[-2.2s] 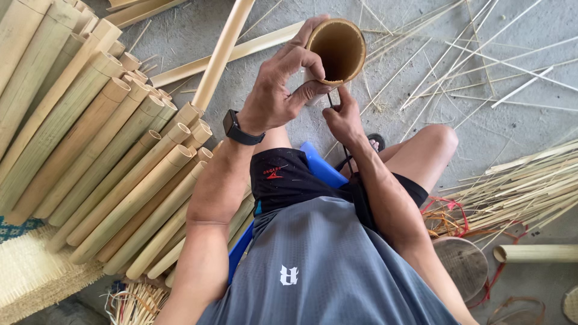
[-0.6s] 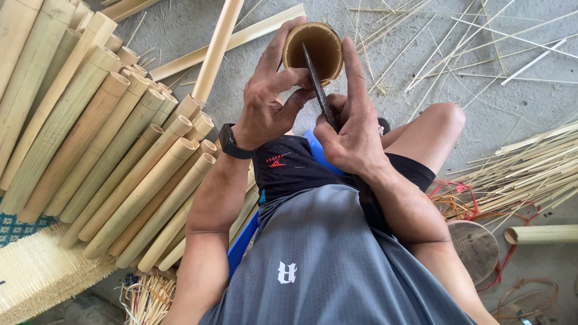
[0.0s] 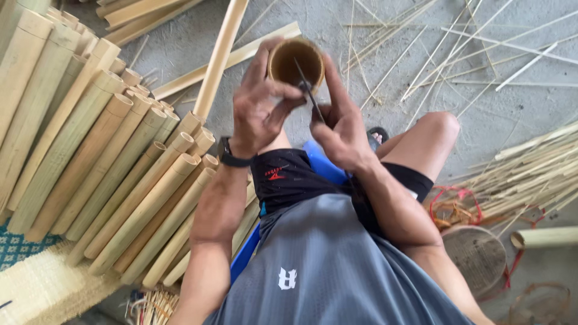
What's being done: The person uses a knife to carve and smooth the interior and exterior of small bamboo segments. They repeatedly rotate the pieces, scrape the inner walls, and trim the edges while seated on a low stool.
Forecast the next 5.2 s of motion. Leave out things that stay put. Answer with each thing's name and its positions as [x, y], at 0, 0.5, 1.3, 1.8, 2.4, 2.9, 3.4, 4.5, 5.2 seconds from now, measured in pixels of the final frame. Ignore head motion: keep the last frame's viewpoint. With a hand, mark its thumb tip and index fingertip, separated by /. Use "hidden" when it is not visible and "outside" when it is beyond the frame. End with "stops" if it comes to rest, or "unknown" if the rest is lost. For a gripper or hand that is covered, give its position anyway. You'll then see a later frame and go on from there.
long dark knife: [319, 113] [313, 122] [317, 116] [313, 124] [314, 115] [310, 124] [313, 125] [308, 117] [314, 119]
bamboo segment: [296, 68] [297, 74] [297, 71] [300, 78] [295, 70] [297, 78] [291, 82] [293, 71] [294, 74]
left hand: [309, 99]/[300, 90] [305, 106]/[299, 91] [306, 105]/[297, 93] [303, 112]/[303, 95] [304, 105]/[295, 92] [303, 109]/[299, 96] [301, 112]/[292, 102] [296, 104]/[297, 87] [307, 107]/[295, 94]
right hand: [319, 124]/[333, 49] [318, 134]/[338, 61] [313, 123]/[325, 63] [318, 137]/[341, 62] [312, 123]/[325, 66] [317, 139]/[339, 68] [311, 134]/[327, 56] [313, 134]/[332, 58] [312, 132]/[327, 66]

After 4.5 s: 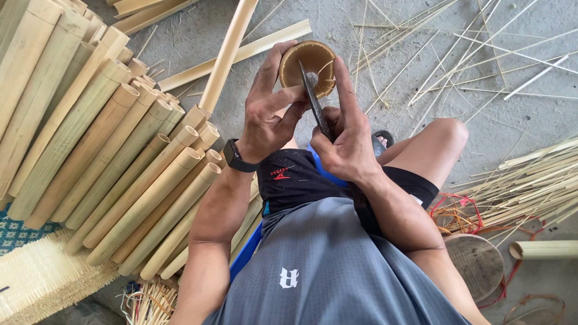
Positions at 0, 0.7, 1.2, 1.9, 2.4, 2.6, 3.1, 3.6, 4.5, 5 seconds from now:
long dark knife: [321, 117] [325, 119] [326, 121] [327, 128] [319, 123] [317, 123] [325, 117] [321, 123] [318, 116] [314, 127]
bamboo segment: [309, 70] [309, 73] [315, 75] [313, 80] [306, 79] [309, 76] [309, 72] [308, 79] [304, 74] [304, 83]
left hand: [309, 103]/[312, 87] [321, 107]/[310, 94] [318, 106]/[314, 95] [322, 119]/[313, 105] [309, 113]/[304, 99] [310, 112]/[308, 97] [317, 104]/[307, 95] [311, 111]/[307, 99] [308, 107]/[300, 97] [305, 115]/[304, 102]
right hand: [324, 135]/[349, 59] [323, 132]/[341, 67] [331, 136]/[356, 65] [326, 140]/[344, 73] [323, 141]/[344, 69] [322, 139]/[350, 66] [324, 134]/[339, 70] [327, 142]/[349, 69] [313, 122]/[328, 71] [321, 146]/[345, 75]

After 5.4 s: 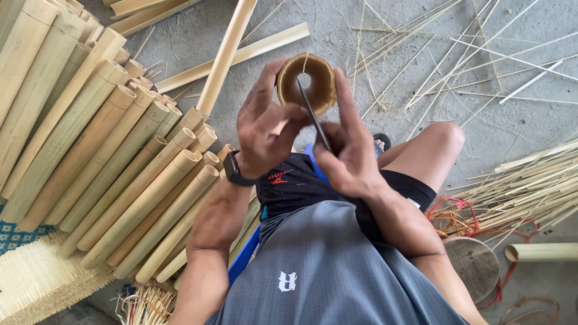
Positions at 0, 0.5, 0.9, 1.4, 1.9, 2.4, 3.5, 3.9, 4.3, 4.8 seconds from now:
long dark knife: [321, 133] [323, 129] [326, 131] [322, 125] [325, 113] [324, 124] [325, 126] [324, 128] [338, 132] [353, 129]
bamboo segment: [306, 84] [307, 77] [298, 71] [311, 78] [311, 68] [312, 78] [310, 76] [312, 78] [315, 63] [313, 55]
left hand: [317, 115]/[306, 105] [312, 114]/[301, 101] [303, 106]/[296, 98] [312, 113]/[312, 98] [318, 106]/[311, 95] [317, 114]/[313, 99] [314, 109]/[308, 97] [318, 112]/[316, 98] [323, 105]/[317, 92] [317, 90]/[310, 77]
right hand: [323, 149]/[347, 71] [325, 135]/[341, 65] [311, 117]/[315, 79] [325, 143]/[351, 70] [318, 120]/[328, 68] [328, 140]/[353, 68] [329, 145]/[353, 71] [325, 144]/[354, 71] [329, 130]/[347, 66] [341, 129]/[347, 61]

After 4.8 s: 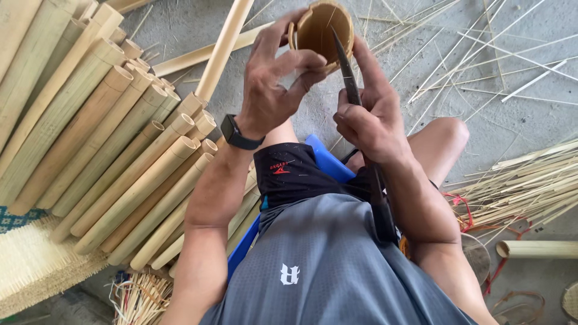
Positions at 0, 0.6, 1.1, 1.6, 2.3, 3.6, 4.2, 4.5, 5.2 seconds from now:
long dark knife: [359, 117] [335, 108] [347, 104] [343, 129] [332, 101] [355, 133] [413, 142] [395, 110] [395, 123]
bamboo segment: [322, 38] [323, 50] [327, 33] [332, 34] [322, 39] [348, 25] [288, 51] [280, 103] [283, 49]
split bamboo slats: hidden hidden hidden hidden hidden hidden [455, 50] [411, 7] hidden
left hand: [324, 75]/[317, 61] [324, 87]/[322, 72] [328, 71]/[325, 60] [324, 68]/[320, 59] [324, 76]/[322, 60] [358, 40]/[330, 32] [315, 57]/[290, 52] [284, 138]/[290, 133] [274, 59]/[275, 52]
right hand: [347, 116]/[356, 45] [336, 121]/[368, 46] [335, 106]/[362, 23] [321, 91]/[325, 48] [335, 112]/[368, 32] [327, 70]/[334, 47] [409, 75]/[417, 89] [390, 39]/[398, 52] [400, 74]/[356, 58]

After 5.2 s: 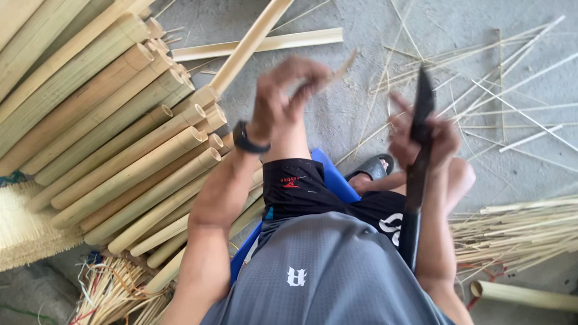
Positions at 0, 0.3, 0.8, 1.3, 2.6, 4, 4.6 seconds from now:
long dark knife: [416, 162] [428, 178] [407, 150] [397, 145] [376, 158] [385, 145] [369, 151]
bamboo segment: [332, 76] [345, 47] [391, 80] [408, 84] [402, 73] [393, 95] [402, 81]
left hand: [321, 83]/[324, 77] [340, 37]/[340, 28] [382, 91]/[379, 80] [393, 104]/[394, 95] [377, 89]/[381, 85] [374, 111]/[382, 104] [370, 96]/[374, 88]
right hand: [431, 120]/[389, 95] [428, 158]/[404, 133] [399, 140]/[429, 76] [389, 138]/[435, 76] [368, 123]/[398, 71] [378, 146]/[423, 79] [361, 118]/[398, 73]

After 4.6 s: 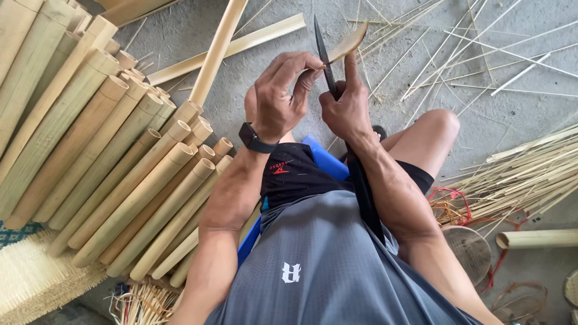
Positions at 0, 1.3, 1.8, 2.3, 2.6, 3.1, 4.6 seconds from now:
long dark knife: [343, 126] [355, 118] [356, 115] [351, 132] [368, 109] [359, 117] [349, 118]
bamboo segment: [344, 47] [344, 60] [351, 46] [348, 37] [319, 43] [316, 51] [326, 59]
left hand: [318, 69]/[318, 60] [331, 71]/[333, 63] [332, 63]/[333, 55] [325, 51]/[323, 46] [309, 50]/[304, 41] [313, 55]/[312, 46] [323, 65]/[326, 55]
right hand: [327, 95]/[353, 41] [344, 108]/[371, 35] [341, 97]/[374, 20] [327, 82]/[352, 25] [351, 105]/[362, 31] [342, 100]/[356, 30] [335, 106]/[354, 34]

